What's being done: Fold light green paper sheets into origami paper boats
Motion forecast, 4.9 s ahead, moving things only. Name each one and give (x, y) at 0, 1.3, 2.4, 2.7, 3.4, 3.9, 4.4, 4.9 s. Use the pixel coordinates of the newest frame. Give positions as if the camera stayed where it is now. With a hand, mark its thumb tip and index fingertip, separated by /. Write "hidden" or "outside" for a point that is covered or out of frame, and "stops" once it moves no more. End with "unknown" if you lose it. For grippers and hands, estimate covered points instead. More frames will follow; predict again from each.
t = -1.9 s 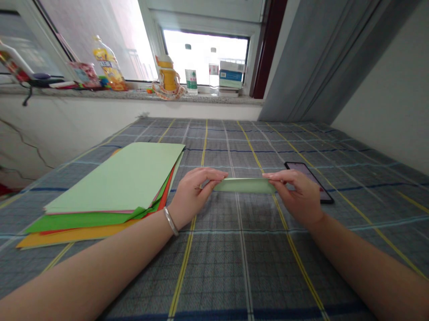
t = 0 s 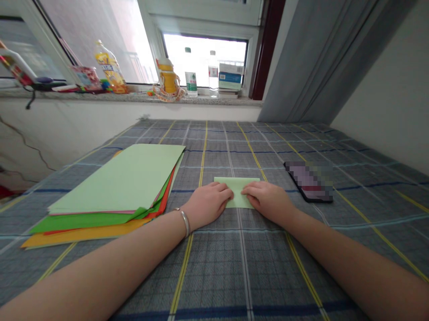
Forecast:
left hand: (228, 199)/(231, 200) (223, 195)/(224, 178) (234, 209)/(229, 179) (234, 207)/(230, 181) (235, 207)/(235, 198) (229, 200)/(231, 201) (221, 183)/(223, 178) (220, 183)/(218, 186)
right hand: (250, 196)/(243, 196) (250, 196)/(238, 196) (248, 197)/(239, 194) (244, 201)/(239, 195) (242, 207)/(240, 201) (247, 201)/(247, 203) (257, 185)/(253, 185) (256, 183)/(251, 180)

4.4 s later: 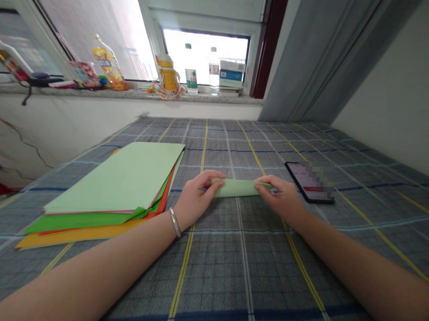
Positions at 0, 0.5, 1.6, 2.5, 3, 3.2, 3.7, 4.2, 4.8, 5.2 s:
light green paper sheet: (240, 188) (242, 200) (240, 202) (243, 202) (241, 202) stops
left hand: (221, 183)/(224, 177) (220, 183)/(219, 185) (227, 196)/(232, 195) (234, 211)/(243, 199) (233, 211)/(242, 199) (233, 210)/(242, 199) (235, 217)/(242, 199) (239, 222)/(243, 199) (229, 223)/(240, 198) (223, 224)/(234, 197)
right hand: (258, 185)/(255, 186) (258, 183)/(252, 180) (251, 187)/(246, 187) (252, 187)/(246, 187) (248, 205)/(242, 192) (246, 210)/(240, 190) (242, 216)/(241, 190) (238, 219)/(240, 191) (245, 220)/(240, 189) (253, 222)/(244, 189)

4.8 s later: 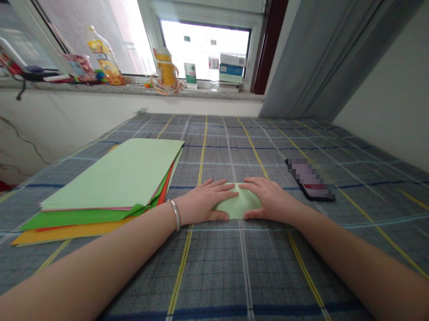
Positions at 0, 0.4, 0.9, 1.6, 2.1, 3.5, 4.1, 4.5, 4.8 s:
light green paper sheet: (238, 202) (238, 201) (238, 202) (237, 201) (235, 205) (243, 179) (240, 177) (239, 192) (238, 193)
left hand: (229, 220)/(239, 195) (222, 221)/(234, 194) (215, 221)/(230, 193) (212, 221)/(225, 186) (216, 193)/(221, 175) (216, 175)/(224, 183) (217, 188)/(222, 186) (219, 195)/(222, 182) (219, 195)/(221, 184)
right hand: (244, 217)/(240, 186) (253, 219)/(244, 186) (256, 220)/(247, 186) (260, 219)/(251, 185) (256, 198)/(253, 177) (264, 181)/(262, 178) (261, 188)/(256, 170) (257, 205)/(247, 200) (258, 210)/(243, 204)

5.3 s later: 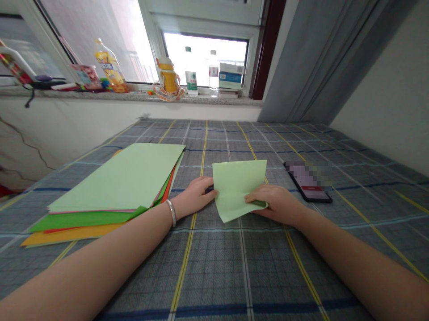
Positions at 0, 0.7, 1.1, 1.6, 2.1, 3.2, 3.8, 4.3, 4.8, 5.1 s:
light green paper sheet: (239, 190) (241, 190) (241, 189) (241, 193) (241, 189) (239, 190) (239, 189) (237, 199) (239, 203) (240, 201)
left hand: (217, 191)/(222, 188) (223, 188)/(230, 178) (223, 187)/(231, 179) (228, 191)/(236, 189) (224, 187)/(229, 178) (219, 180)/(224, 175) (218, 175)/(221, 172) (217, 183)/(224, 183) (220, 187)/(225, 188) (218, 188)/(229, 186)
right hand: (251, 210)/(247, 204) (252, 193)/(257, 194) (259, 184)/(262, 187) (256, 186)/(261, 188) (261, 182)/(257, 179) (255, 183)/(254, 177) (255, 176)/(253, 171) (252, 184)/(249, 185) stops

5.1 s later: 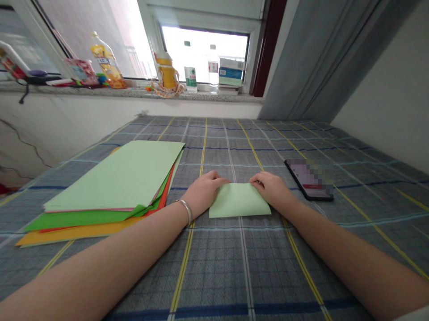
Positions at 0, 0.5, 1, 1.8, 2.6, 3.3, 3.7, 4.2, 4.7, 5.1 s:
left hand: (218, 186)/(229, 184) (227, 195)/(240, 192) (227, 196)/(238, 193) (236, 208)/(239, 195) (235, 194)/(234, 194) (240, 190)/(234, 188) (241, 201)/(244, 185) unknown
right hand: (254, 183)/(250, 186) (254, 182)/(250, 185) (245, 199)/(240, 193) (245, 210)/(244, 193) (241, 198)/(246, 191) (239, 198)/(248, 191) (241, 204)/(248, 191) (240, 214)/(245, 193) (247, 215)/(245, 187) (255, 217)/(251, 180)

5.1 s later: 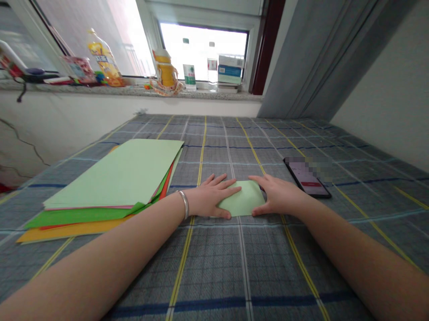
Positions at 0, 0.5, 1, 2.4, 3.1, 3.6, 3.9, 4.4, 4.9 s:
light green paper sheet: (239, 199) (238, 199) (237, 198) (237, 185) (236, 171) (236, 172) (235, 173) (241, 172) (239, 172)
left hand: (230, 218)/(242, 189) (214, 221)/(229, 187) (211, 219)/(226, 184) (223, 177)/(220, 159) (217, 174)/(215, 157) (218, 176)/(215, 154) (219, 178)/(213, 151) (231, 190)/(228, 159) (238, 197)/(241, 176)
right hand: (253, 215)/(250, 178) (261, 214)/(257, 180) (265, 213)/(259, 180) (253, 180)/(255, 182) (257, 171)/(262, 168) (259, 172)/(264, 167) (257, 176)/(257, 172) (249, 184)/(249, 180) (246, 187)/(245, 182)

